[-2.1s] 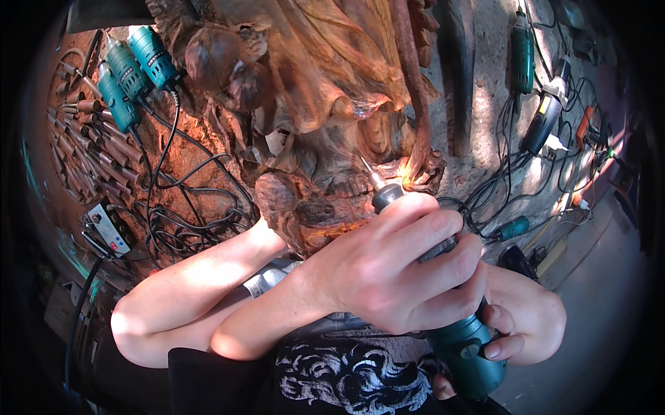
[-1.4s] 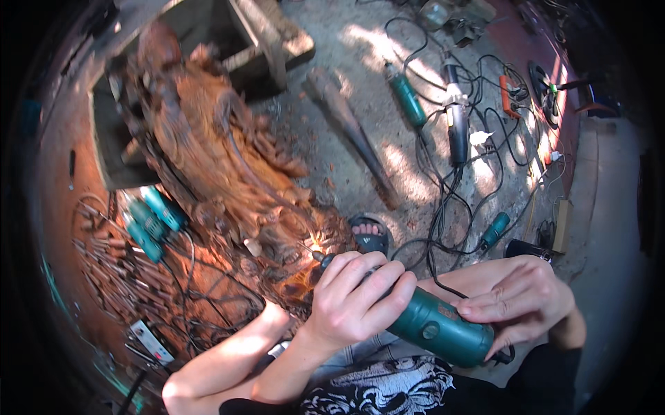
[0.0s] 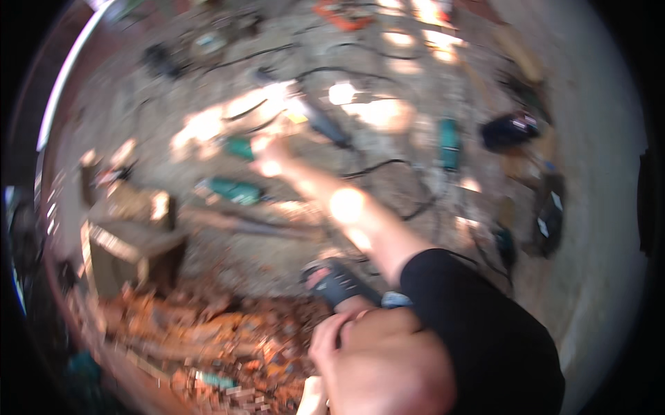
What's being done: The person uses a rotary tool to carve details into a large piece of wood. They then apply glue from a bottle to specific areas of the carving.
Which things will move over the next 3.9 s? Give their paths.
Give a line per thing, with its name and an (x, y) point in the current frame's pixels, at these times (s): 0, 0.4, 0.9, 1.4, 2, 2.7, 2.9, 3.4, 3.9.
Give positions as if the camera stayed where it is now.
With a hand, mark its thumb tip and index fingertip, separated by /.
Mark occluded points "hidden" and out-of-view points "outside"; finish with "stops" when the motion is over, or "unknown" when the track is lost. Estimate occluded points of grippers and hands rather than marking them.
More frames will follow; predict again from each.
green rotary carving tool: (243, 148) (271, 210) (312, 349) (289, 341) (275, 344) (276, 345) stops
left hand: (351, 322)/(349, 313) (326, 321)/(314, 304) (306, 342)/(285, 333) (281, 336)/(262, 334) (262, 332)/(242, 337) (265, 333)/(250, 336) stops
right hand: (256, 163)/(260, 148) (306, 227)/(284, 203) (377, 383)/(310, 358) (343, 374)/(287, 329) (320, 376)/(271, 339) (324, 384)/(266, 349) (321, 389)/(266, 353) (317, 390)/(267, 355) (311, 390)/(263, 349)

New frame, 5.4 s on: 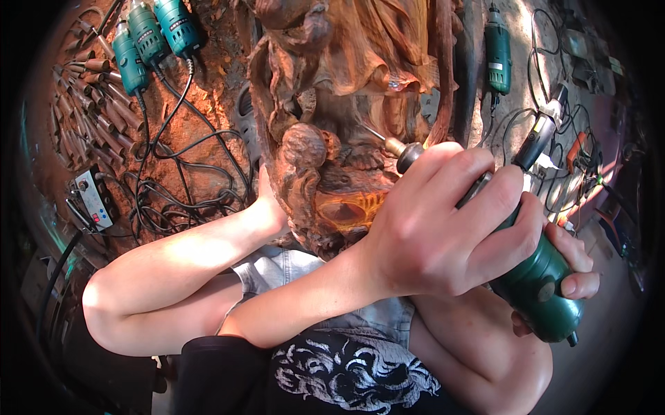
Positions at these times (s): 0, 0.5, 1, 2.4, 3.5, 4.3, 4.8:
green rotary carving tool: (509, 252) (497, 244) (498, 250) (499, 243) stops
left hand: (503, 211)/(517, 200) (487, 208)/(508, 184) (490, 210)/(504, 194) (492, 205)/(505, 185) (495, 204)/(507, 190) stops
right hand: (493, 301)/(565, 284) (479, 326)/(549, 278) (481, 257)/(554, 283) (478, 254)/(556, 281) (484, 331)/(553, 272) stops

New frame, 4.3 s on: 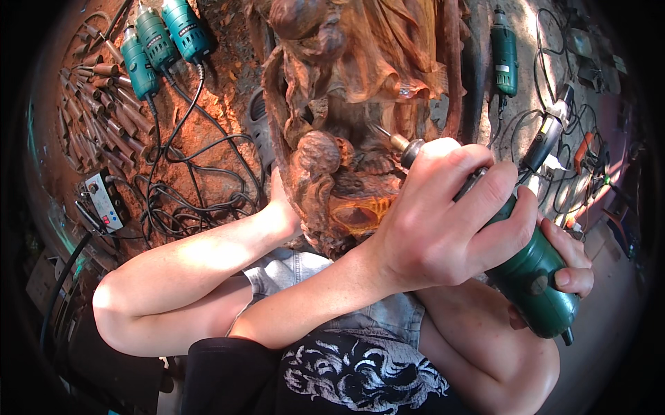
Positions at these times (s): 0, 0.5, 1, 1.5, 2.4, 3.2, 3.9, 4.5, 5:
green rotary carving tool: (507, 246) (507, 247) (510, 249) (543, 325) (421, 300) (422, 298) stops
left hand: (502, 214)/(514, 200) (502, 214)/(515, 199) (505, 214)/(518, 200) (551, 296)/(569, 279) (443, 249)/(460, 249) (445, 247)/(460, 247) (447, 250)/(463, 248) (445, 254)/(465, 251) (448, 249)/(466, 248)
right hand: (494, 339)/(561, 278) (492, 336)/(560, 279) (488, 335)/(561, 281) (489, 389)/(566, 347) (392, 361)/(420, 362) (395, 359)/(425, 361) (418, 357)/(445, 357) (422, 363)/(457, 358) (392, 370)/(432, 361)

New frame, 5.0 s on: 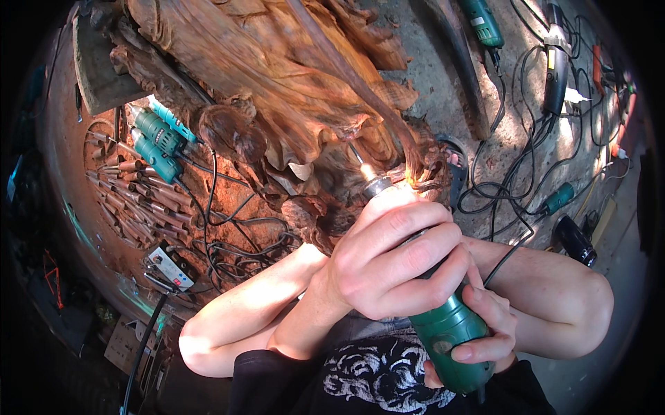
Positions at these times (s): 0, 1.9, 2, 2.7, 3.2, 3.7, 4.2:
green rotary carving tool: (433, 303) (466, 327) (467, 325) (469, 314) stops
left hand: (454, 253)/(463, 253) (473, 289)/(481, 271) (475, 288)/(485, 272) (478, 278)/(481, 265) (475, 277)/(480, 267) (477, 274)/(487, 260) (478, 278)/(489, 265)
right hand: (421, 370)/(443, 364) (496, 286)/(468, 288) (501, 304)/(472, 293) (508, 297)/(465, 261) (499, 308)/(468, 272) (502, 313)/(448, 248) (499, 332)/(474, 288)

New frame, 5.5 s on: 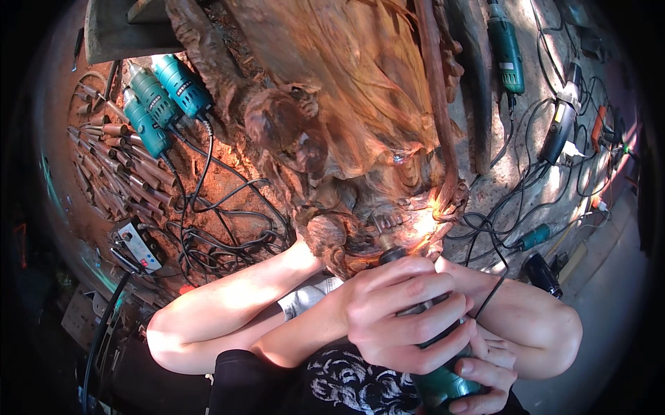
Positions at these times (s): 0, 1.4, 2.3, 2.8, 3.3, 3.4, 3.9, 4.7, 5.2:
green rotary carving tool: (432, 355) (428, 351) (430, 352) (430, 350) (440, 342) (452, 344) (472, 325) stops
left hand: (457, 302)/(471, 328) (449, 294)/(461, 317) (450, 311)/(457, 309) (451, 299)/(462, 310) (454, 303)/(465, 296) (461, 308)/(479, 295) (464, 285)/(489, 278) (469, 287)/(487, 283) (461, 280)/(485, 279)
right hand: (481, 310)/(435, 329) (486, 327)/(449, 304) (490, 324)/(438, 338) (469, 381)/(452, 370) (470, 384)/(460, 344) (482, 383)/(461, 329) (495, 337)/(460, 304) (490, 366)/(476, 316) (484, 365)/(488, 319)

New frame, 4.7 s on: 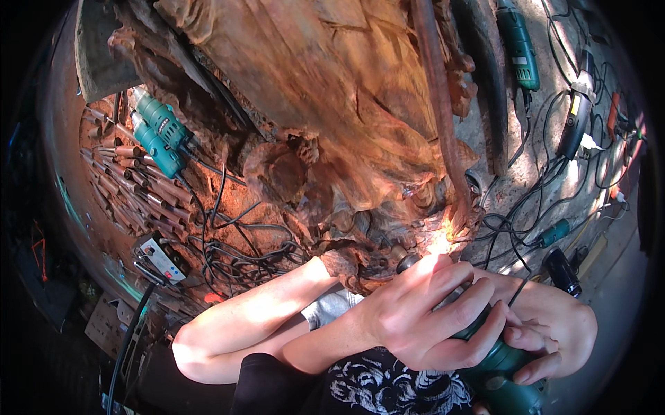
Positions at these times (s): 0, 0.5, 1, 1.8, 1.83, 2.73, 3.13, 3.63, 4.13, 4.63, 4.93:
green rotary carving tool: (480, 349) (481, 346) (480, 344) (466, 348) (463, 350) (424, 401) (486, 395) (592, 363) (629, 262) (596, 133) (552, 53)
left hand: (482, 306)/(498, 306) (475, 298)/(496, 302) (476, 299)/(498, 299) (471, 295)/(493, 305) (469, 294)/(491, 308) (423, 363)/(444, 371) unknown
right hand: (498, 380)/(488, 333) (493, 377)/(499, 336) (501, 377)/(486, 319) (506, 316)/(473, 296) (502, 309)/(470, 302) outside/(458, 401) (447, 414)/(505, 363) (576, 376)/(609, 338) (617, 271)/(632, 239) (603, 121)/(595, 114) (536, 46)/(549, 51)

